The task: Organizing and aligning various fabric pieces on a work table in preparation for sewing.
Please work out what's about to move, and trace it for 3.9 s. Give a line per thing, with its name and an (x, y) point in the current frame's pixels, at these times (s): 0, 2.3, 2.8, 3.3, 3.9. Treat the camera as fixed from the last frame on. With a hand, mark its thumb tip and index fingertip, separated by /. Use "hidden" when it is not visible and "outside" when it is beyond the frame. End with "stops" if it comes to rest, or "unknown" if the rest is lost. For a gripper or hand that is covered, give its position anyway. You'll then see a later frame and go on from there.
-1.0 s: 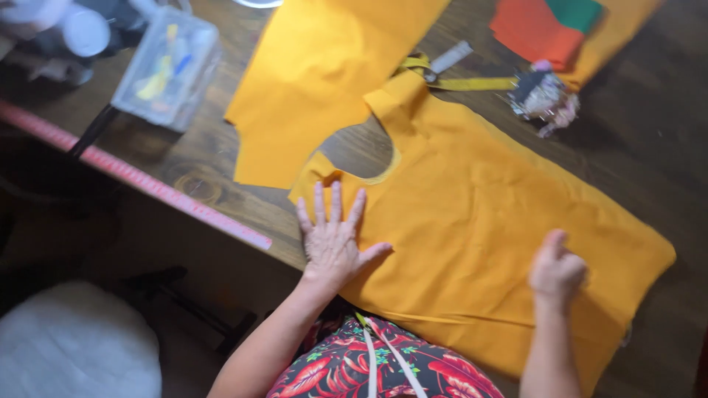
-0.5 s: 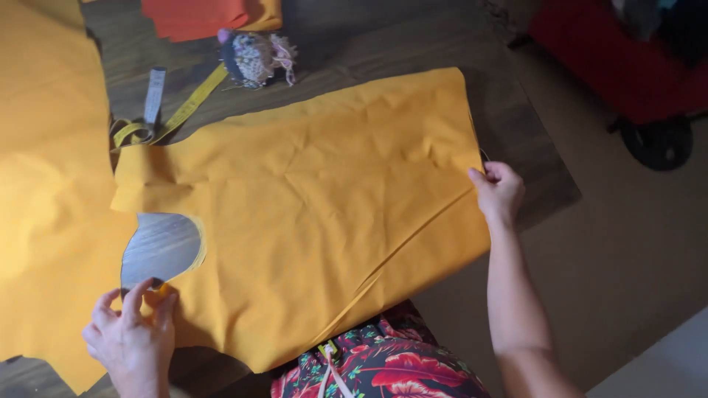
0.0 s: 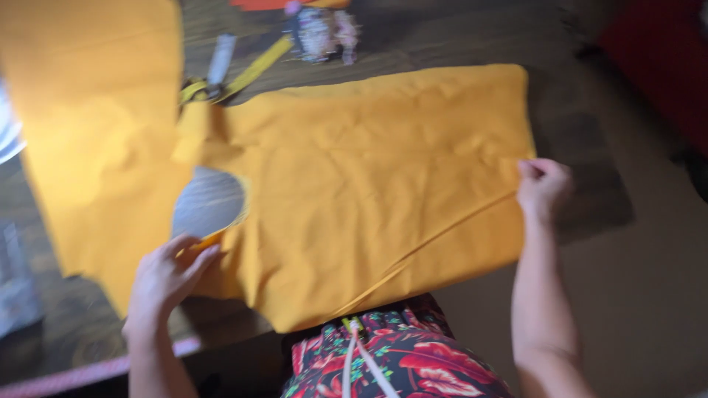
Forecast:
yellow cut fabric panel: (365, 193) (359, 246) (209, 143) (140, 141) (112, 122)
left hand: (218, 251)/(204, 251) (167, 304)/(162, 317) (96, 286)/(85, 285) (107, 223)/(58, 211) (130, 204)/(96, 186)

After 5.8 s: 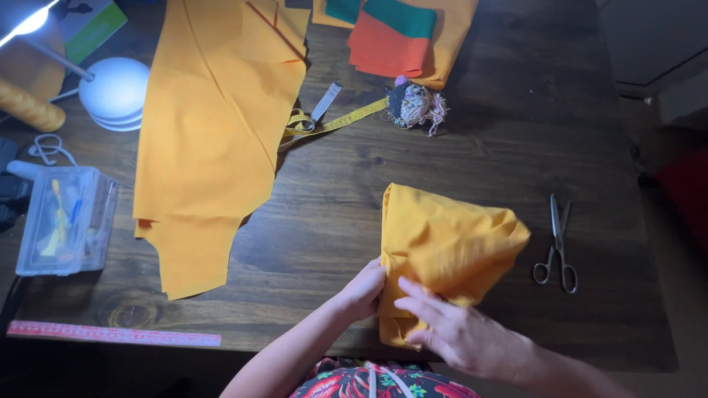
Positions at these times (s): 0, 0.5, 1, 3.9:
yellow sleeveless bib with hemmed neckline: (442, 260) (478, 204) (487, 173) hidden
yellow thread spool: (28, 107) (28, 107) (28, 107) outside
left hand: (396, 272)/(409, 254) (437, 341)/(448, 307) (406, 368)/(414, 357) outside
right hand: (417, 323)/(404, 288) (443, 244)/(444, 211) (394, 202)/(399, 180) outside

